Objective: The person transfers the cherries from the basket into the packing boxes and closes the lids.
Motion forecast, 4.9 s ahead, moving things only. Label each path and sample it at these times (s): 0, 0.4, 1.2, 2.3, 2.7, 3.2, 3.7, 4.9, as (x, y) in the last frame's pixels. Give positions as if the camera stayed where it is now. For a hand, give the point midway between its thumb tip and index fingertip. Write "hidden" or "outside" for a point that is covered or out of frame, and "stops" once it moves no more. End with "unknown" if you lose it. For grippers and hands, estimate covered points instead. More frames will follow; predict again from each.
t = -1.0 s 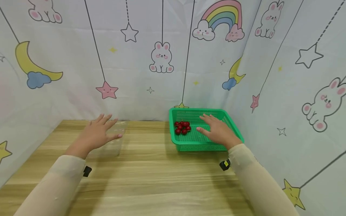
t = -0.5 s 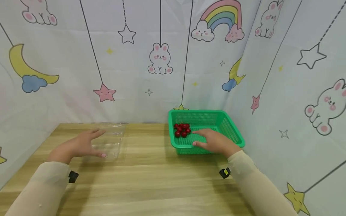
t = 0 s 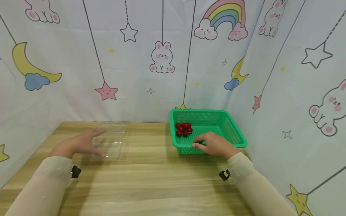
clear plastic clamshell box: (111, 141) (118, 141) hidden (151, 140) stops
left hand: (104, 142) (115, 141) unknown
right hand: (189, 145) (190, 146) (189, 147) (189, 147) (189, 137) (186, 120) (182, 120) (181, 125)

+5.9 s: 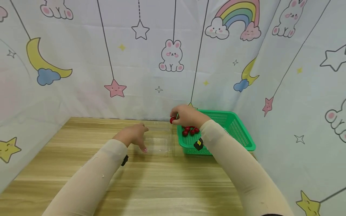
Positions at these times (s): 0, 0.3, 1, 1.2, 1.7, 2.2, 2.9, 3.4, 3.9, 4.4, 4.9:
red cherry: (172, 121) (161, 134) (153, 147) stops
right hand: (169, 121) (158, 134) (151, 146) (151, 146) (154, 137) (172, 120) (192, 120) (193, 128) (193, 130) (195, 128) (197, 123)

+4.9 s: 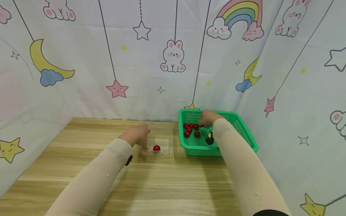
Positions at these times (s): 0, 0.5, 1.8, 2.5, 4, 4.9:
red cherry: (201, 125) (196, 119) (160, 147) (159, 149) stops
right hand: (199, 123) (195, 120) (157, 146) (155, 148) (191, 123) (193, 132)

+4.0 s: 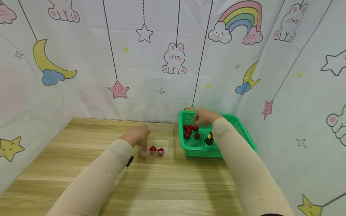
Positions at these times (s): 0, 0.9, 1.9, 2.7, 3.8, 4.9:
red cherry: (197, 136) (197, 136) (199, 135) (190, 123) (160, 145) (150, 148)
right hand: (190, 125) (193, 133) (196, 133) (184, 122) (156, 144) (155, 142)

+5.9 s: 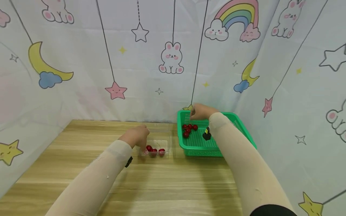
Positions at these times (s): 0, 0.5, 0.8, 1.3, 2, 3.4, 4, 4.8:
red cherry: (195, 128) (195, 128) (195, 128) (196, 128) (198, 127) (161, 138) (158, 147) (158, 147)
right hand: (187, 120) (194, 122) (193, 124) (191, 129) (191, 127) (158, 139) (154, 145) (163, 132)

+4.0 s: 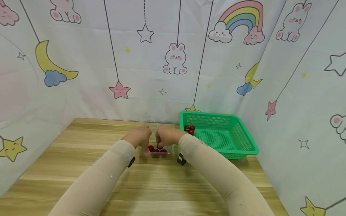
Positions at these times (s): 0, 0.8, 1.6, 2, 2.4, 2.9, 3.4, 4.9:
red cherry: (192, 128) (192, 128) (192, 128) (192, 128) (192, 128) (193, 128) (194, 130) (172, 129)
right hand: (156, 145) (165, 132) (185, 123) (189, 125) (187, 127) (188, 129) (191, 130) (168, 131)

